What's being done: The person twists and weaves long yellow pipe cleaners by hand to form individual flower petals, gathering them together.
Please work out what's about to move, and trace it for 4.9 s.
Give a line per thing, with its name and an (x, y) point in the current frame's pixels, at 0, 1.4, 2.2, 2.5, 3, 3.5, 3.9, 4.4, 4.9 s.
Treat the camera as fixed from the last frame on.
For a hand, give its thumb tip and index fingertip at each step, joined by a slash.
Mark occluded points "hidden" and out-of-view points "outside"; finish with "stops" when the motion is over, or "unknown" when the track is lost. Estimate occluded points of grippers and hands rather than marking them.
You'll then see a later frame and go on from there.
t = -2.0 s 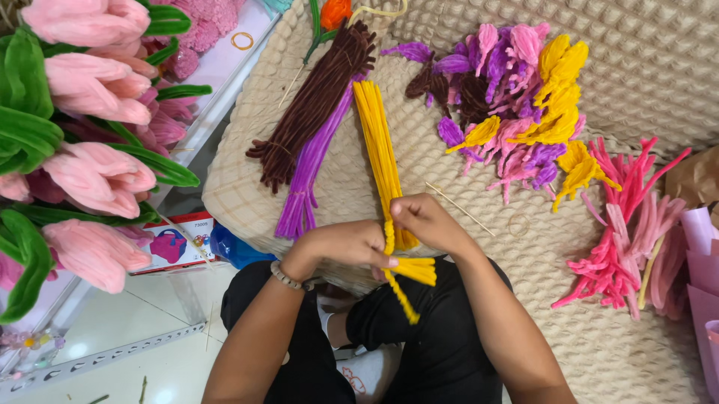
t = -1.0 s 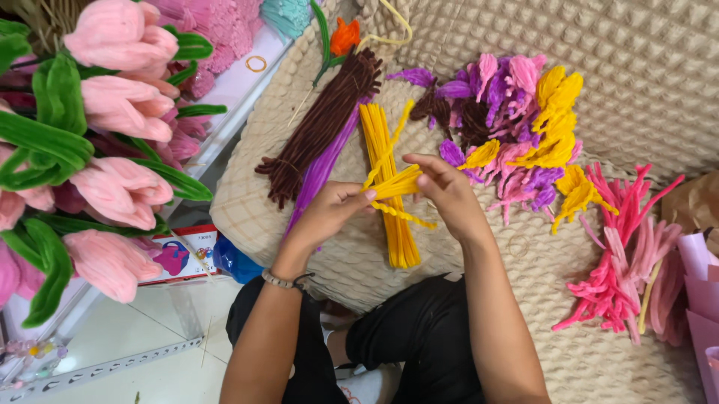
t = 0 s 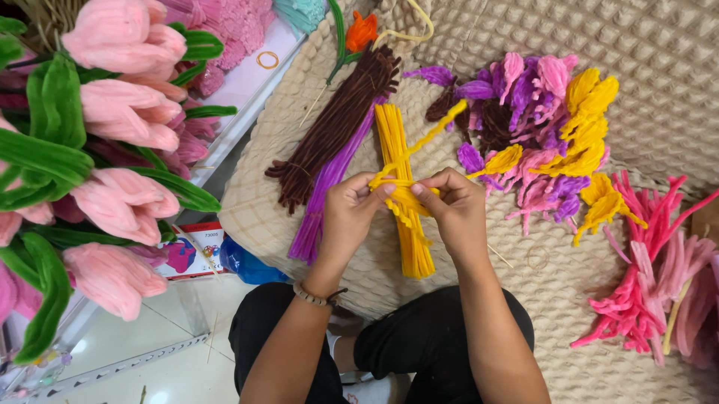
right hand: (414, 188)/(421, 184) (413, 190)/(415, 187) (414, 194)/(413, 190) (405, 208)/(408, 202) (417, 190)/(416, 201) (417, 195)/(414, 202) (404, 205)/(406, 190) (427, 186)/(424, 180) (435, 179)/(435, 174)

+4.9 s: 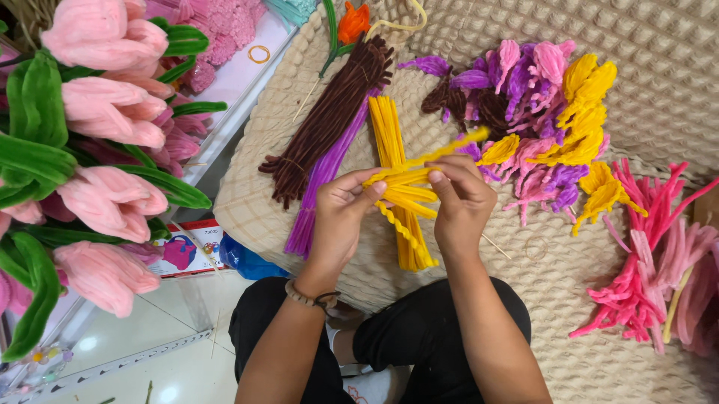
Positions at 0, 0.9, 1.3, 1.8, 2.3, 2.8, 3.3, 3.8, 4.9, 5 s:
yellow pipe cleaner petal: (402, 189) (416, 197) (409, 204) (404, 202) (396, 193) (397, 217) (406, 186) (346, 200) (364, 198) (366, 201)
left hand: (384, 182)/(386, 166) (407, 203)/(407, 190) (403, 210)/(414, 209) (407, 213)/(418, 213) (400, 198)/(408, 195) (404, 230)/(409, 235) (386, 177)/(395, 149) (342, 170)/(357, 145) (380, 199)/(409, 190) (383, 203)/(410, 195)
right hand: (428, 169)/(429, 164) (421, 179)/(385, 168) (421, 177)/(372, 175) (402, 179)/(396, 196) (406, 176)/(379, 165) (406, 187)/(354, 193) (460, 163)/(430, 173) (392, 183)/(381, 186) (356, 226)/(358, 244) (359, 231)/(361, 249)

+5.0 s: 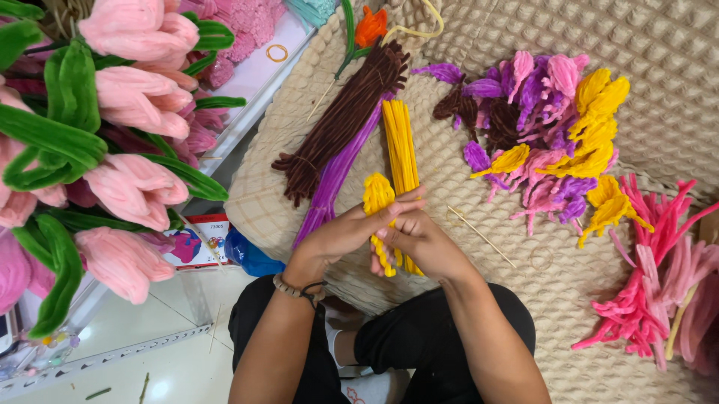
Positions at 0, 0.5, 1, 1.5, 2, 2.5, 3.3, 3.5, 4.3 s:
yellow pipe cleaner petal: (379, 202) (376, 196) (355, 189) (363, 200) (352, 192) (357, 195) (373, 212) (377, 226) (368, 267)
left hand: (397, 204)/(422, 199) (392, 195)/(432, 194) (379, 183)/(408, 153) (398, 199)/(423, 163) (390, 180)/(413, 148) (390, 188)/(422, 158) (341, 194)/(397, 158) (401, 221)/(401, 238) (403, 258)/(398, 272)
right hand: (370, 231)/(371, 249) (366, 229)/(364, 259) (387, 219)/(384, 186) (395, 217)/(390, 213) (378, 221)/(391, 190) (382, 220)/(390, 204) (405, 216)/(407, 214) (406, 222)/(418, 227) (407, 250)/(416, 252)

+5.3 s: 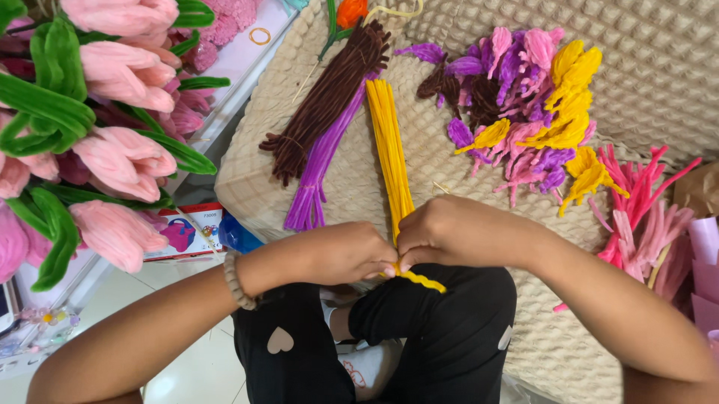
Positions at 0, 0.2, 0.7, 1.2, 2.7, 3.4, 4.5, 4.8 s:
yellow pipe cleaner petal: (393, 269) (394, 255) (381, 203) (369, 205) (376, 204) (336, 225) (385, 195) (385, 106)
left hand: (398, 267)/(372, 276) (392, 255)/(366, 270) (375, 208)/(386, 202) (356, 212)/(363, 218) (362, 214)/(370, 205) (356, 212)/(358, 218) (379, 186)/(374, 188) (388, 121)/(378, 92)
right hand: (394, 268)/(404, 261) (387, 240)/(400, 251) (382, 202)/(382, 234) (365, 211)/(369, 231) (375, 214)/(369, 218) (363, 208)/(355, 206) (385, 197)/(383, 202) (403, 132)/(399, 133)

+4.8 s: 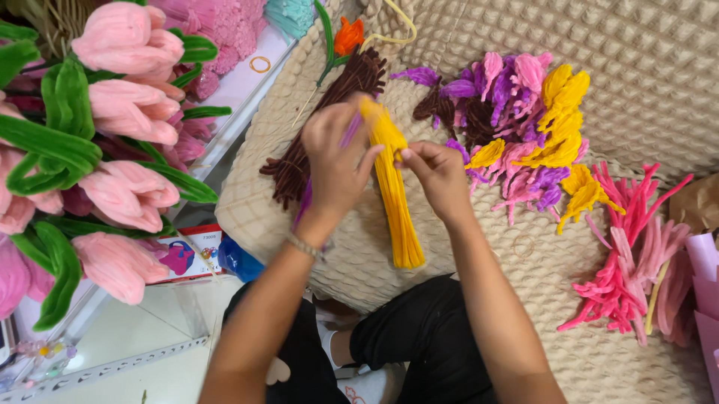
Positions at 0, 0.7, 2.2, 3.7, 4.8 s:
yellow pipe cleaner petal: (382, 128) (384, 135) (374, 141) (369, 181) (380, 178)
left hand: (385, 143)/(375, 116) (388, 154)/(395, 145) (390, 151)/(392, 151) (378, 194)/(396, 168) (383, 170)/(380, 162)
right hand: (399, 152)/(396, 154) (390, 169)/(382, 174) (390, 170)/(398, 169) (379, 203)/(364, 202) (374, 194)/(382, 193)

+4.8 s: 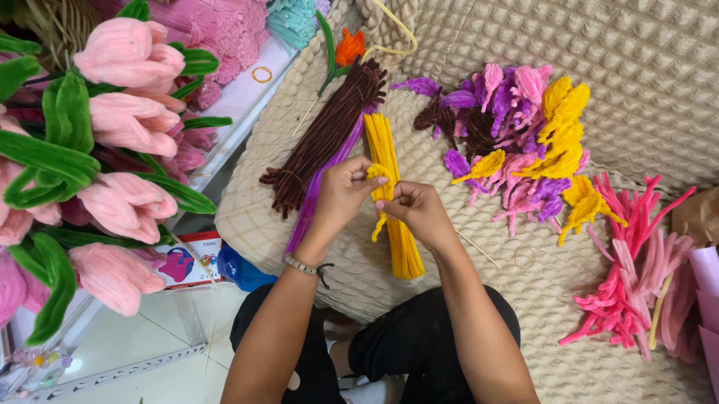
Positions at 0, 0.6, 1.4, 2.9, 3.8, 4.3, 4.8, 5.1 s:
yellow pipe cleaner petal: (380, 189) (386, 195) (386, 202) (380, 196) (363, 175) (355, 169) (377, 174) (380, 168)
left hand: (383, 180)/(380, 173) (381, 179)/(386, 178) (388, 183)/(384, 179) (391, 193)/(385, 189) (375, 181)/(367, 178) (370, 171)/(361, 178) (385, 186)/(378, 183) (383, 180)/(379, 187)
right hand: (374, 204)/(381, 204) (388, 190)/(391, 193) (384, 195)/(393, 198) (375, 198)/(372, 216) (373, 208)/(364, 212) (375, 220)/(360, 213) (380, 197)/(372, 210) (383, 191)/(375, 209)

